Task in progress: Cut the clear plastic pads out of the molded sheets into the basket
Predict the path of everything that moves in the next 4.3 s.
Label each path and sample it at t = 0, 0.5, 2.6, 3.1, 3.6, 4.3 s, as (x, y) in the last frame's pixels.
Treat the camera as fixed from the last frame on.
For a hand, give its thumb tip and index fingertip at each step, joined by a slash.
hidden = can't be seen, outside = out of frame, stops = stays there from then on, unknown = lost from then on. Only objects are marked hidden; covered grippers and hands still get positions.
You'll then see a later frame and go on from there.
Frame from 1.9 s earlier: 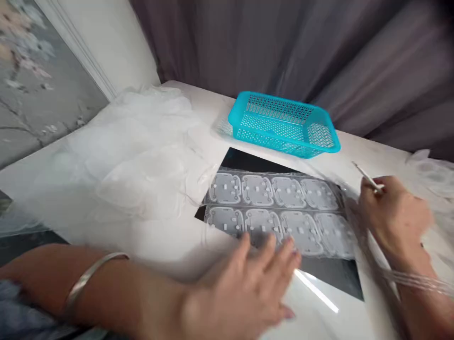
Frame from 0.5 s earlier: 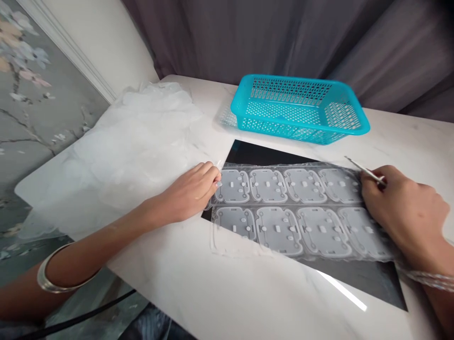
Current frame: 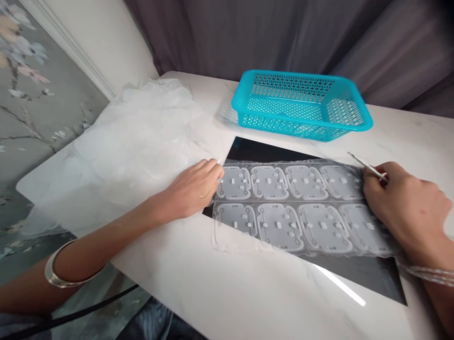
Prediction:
clear molded plastic sheet: (294, 206) (295, 207) (277, 203) (268, 201) (259, 200) (258, 201)
white-handled craft knife: (370, 169) (370, 168) outside outside (444, 214) (408, 223)
right hand: (368, 170)/(375, 174) (369, 170)/(376, 174) outside outside (375, 182)/(354, 183) (353, 188)/(335, 191)

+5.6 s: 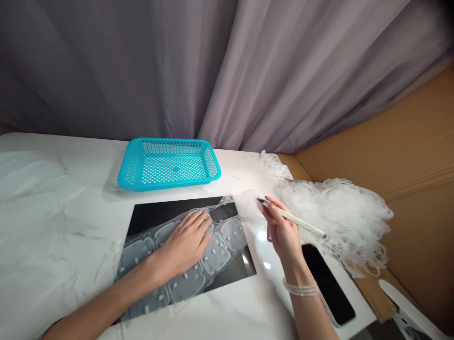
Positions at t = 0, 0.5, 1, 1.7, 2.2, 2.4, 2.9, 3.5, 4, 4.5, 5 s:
clear molded plastic sheet: (181, 262) (186, 264) (185, 260) (186, 258) (186, 258) (180, 244) (179, 245) (180, 246) (182, 246) (180, 250) (180, 250)
white-handled craft knife: (292, 218) (255, 226) (247, 211) (268, 202) (279, 250) (267, 281) (252, 283) (247, 289) (280, 310) outside (286, 279)
clear plastic pad: (246, 204) (217, 221) (218, 217) (185, 179) (174, 172) stops
left hand: (210, 231)/(215, 221) (224, 217)/(220, 216) (218, 215)/(216, 217) (179, 177)/(177, 175) (198, 204)/(204, 190) (221, 261)/(232, 245) (221, 264)/(231, 246) (220, 264)/(230, 247) (215, 264)/(229, 248) (255, 256)/(249, 251) (249, 257)/(246, 256)
right hand: (278, 204)/(267, 193) (239, 211)/(243, 219) (231, 197)/(242, 207) (258, 188)/(253, 199) (259, 228)/(254, 224) (246, 254)/(242, 248) (239, 260)/(233, 255) (235, 255)/(227, 241) unknown

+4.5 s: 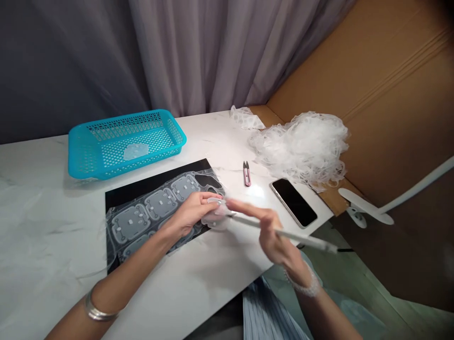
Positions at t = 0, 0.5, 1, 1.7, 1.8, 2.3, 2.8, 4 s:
white-handled craft knife: (284, 233) (254, 207) (268, 213) (277, 226) (279, 225) (267, 224) (266, 223) (287, 222)
clear plastic pad: (216, 212) (219, 207) (205, 201) (210, 193) (211, 194) (214, 196) (214, 195) (132, 139)
left hand: (226, 198)/(225, 198) (221, 201)/(221, 201) (204, 183)/(206, 185) (175, 171)/(205, 174) (174, 170)/(204, 173) (175, 169)/(208, 174) (181, 174)/(206, 174) (135, 133)/(113, 120)
right hand: (263, 213)/(227, 199) (234, 190)/(248, 198) (230, 190)/(251, 199) (241, 195)/(260, 215) (246, 191)/(263, 211) (229, 197)/(252, 209) (231, 195)/(253, 209) (267, 189)/(250, 187)

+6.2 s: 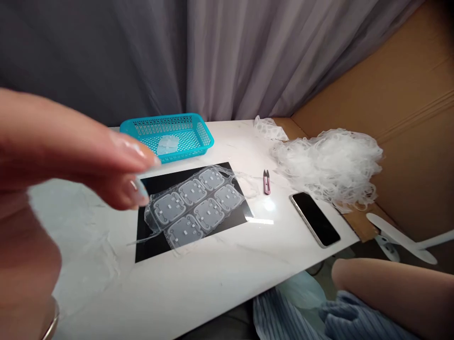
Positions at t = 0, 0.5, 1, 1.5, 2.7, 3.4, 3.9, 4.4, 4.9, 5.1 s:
clear molded plastic sheet: (194, 208) (194, 208) (191, 196) (193, 201) (190, 201) (193, 210) stops
white-handled craft knife: hidden hidden (333, 222) (244, 221) (241, 226) (288, 235) (239, 188) (267, 181) (271, 176) (233, 217)
clear plastic pad: hidden hidden hidden hidden hidden (224, 204) (222, 199) (212, 191) (220, 189) (224, 175)

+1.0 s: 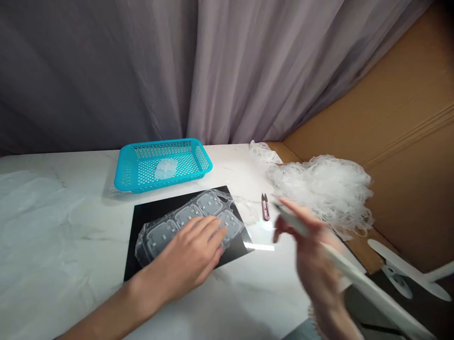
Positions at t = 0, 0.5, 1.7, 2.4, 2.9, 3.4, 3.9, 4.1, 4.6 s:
clear molded plastic sheet: (188, 225) (190, 229) (187, 231) (192, 246) stops
white-handled craft knife: (340, 263) (246, 255) (243, 261) (295, 278) (238, 216) (267, 210) (272, 208) (236, 254) (266, 262)
clear plastic pad: hidden hidden hidden (223, 233) (220, 227) (210, 219) (219, 217) (223, 202) (215, 213)
left hand: (216, 251)/(228, 235) (216, 259)/(219, 239) (215, 258)/(217, 236) (237, 213)/(237, 224) (232, 229)/(229, 236) (213, 208)/(227, 206) (206, 204)/(221, 199) (198, 195)/(220, 201) (195, 193)/(223, 200)
right hand: (290, 219)/(268, 201) (225, 238)/(220, 239) (229, 235)/(217, 229) (271, 249)/(238, 234) (234, 216)/(235, 227) (243, 210)/(237, 216) (237, 210)/(235, 216) (230, 224)/(223, 223) (248, 233)/(238, 236)

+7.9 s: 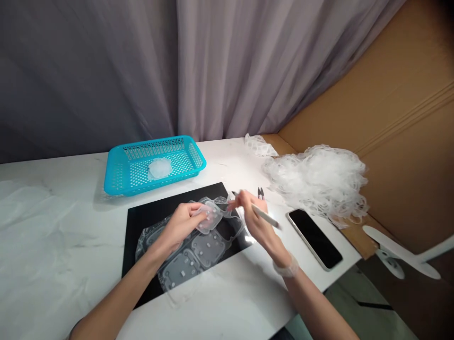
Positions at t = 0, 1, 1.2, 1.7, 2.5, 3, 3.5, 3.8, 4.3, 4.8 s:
clear molded plastic sheet: (195, 244) (186, 247) (186, 247) (186, 247) (186, 247) (186, 247) (186, 247) (186, 247) (200, 241) (202, 230)
white-handled craft knife: (258, 211) (244, 208) (247, 210) (250, 209) (257, 220) (279, 219) (276, 220) (274, 219) (249, 217) (254, 176)
clear plastic pad: (207, 216) (186, 209) (187, 210) (189, 210) (206, 189) (188, 202) (188, 202) (158, 173) stops
left hand: (214, 212)/(215, 213) (184, 192)/(191, 192) (182, 193)/(190, 195) (181, 195)/(189, 197) (172, 186)/(187, 183) (164, 183)/(194, 186) (165, 184)/(194, 186) (154, 169)/(158, 158) (200, 228)/(210, 210) (213, 227)/(218, 208)
right hand: (240, 193)/(229, 208) (207, 201)/(229, 204) (206, 201)/(233, 205) (209, 200)/(235, 204) (216, 194)/(242, 210) (247, 191)/(259, 205) (245, 198)/(257, 211) (246, 197)/(258, 211) (240, 204)/(247, 207) (243, 165)/(249, 171)

